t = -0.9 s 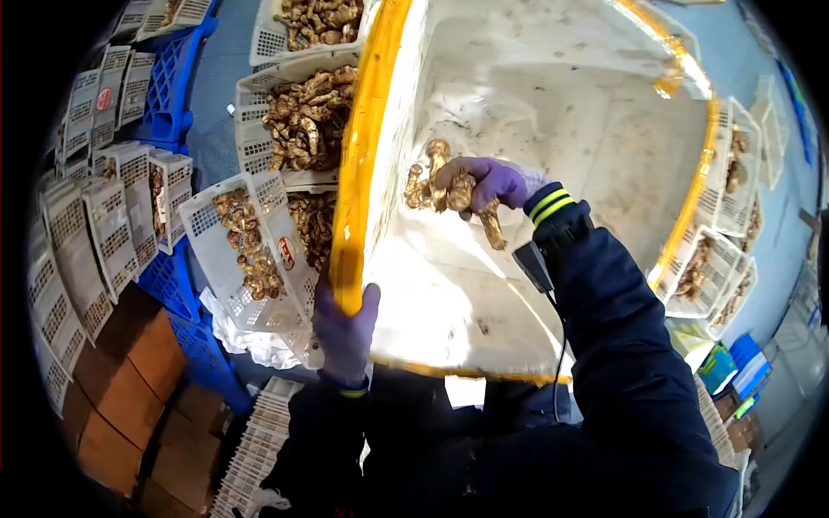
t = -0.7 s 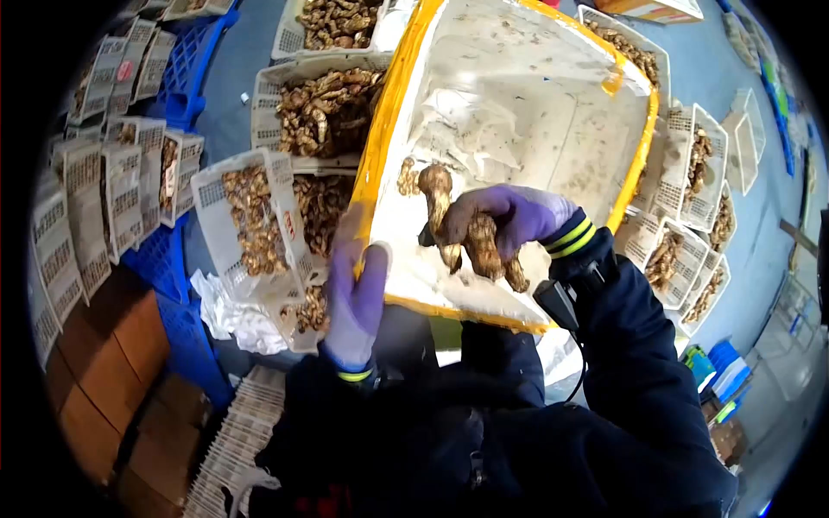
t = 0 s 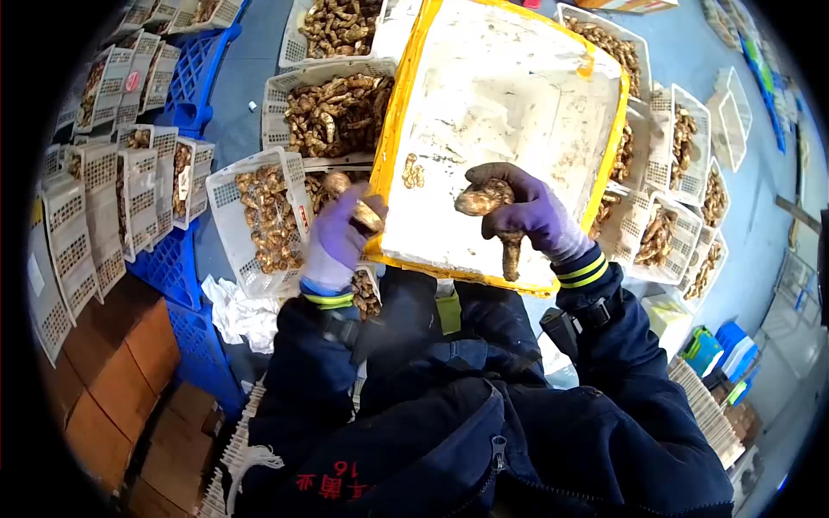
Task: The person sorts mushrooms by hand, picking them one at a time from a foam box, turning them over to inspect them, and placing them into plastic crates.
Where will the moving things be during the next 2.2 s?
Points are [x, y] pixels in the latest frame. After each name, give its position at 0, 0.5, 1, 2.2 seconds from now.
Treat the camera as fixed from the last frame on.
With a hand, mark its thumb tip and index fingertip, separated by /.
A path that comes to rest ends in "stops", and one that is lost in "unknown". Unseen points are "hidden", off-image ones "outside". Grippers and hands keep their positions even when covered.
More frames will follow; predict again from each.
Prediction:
thick brown-capped mushroom: [482, 198] [435, 212] [423, 204] [474, 218]
slender brown mushroom: [510, 254] [514, 238] [516, 224] hidden
left hand: [351, 196]/[365, 184] [429, 223]/[434, 228] [408, 215]/[435, 218] [466, 234]/[469, 247]
right hand: [501, 226]/[473, 181] [444, 214]/[419, 171] [529, 184]/[500, 168] [501, 233]/[471, 187]

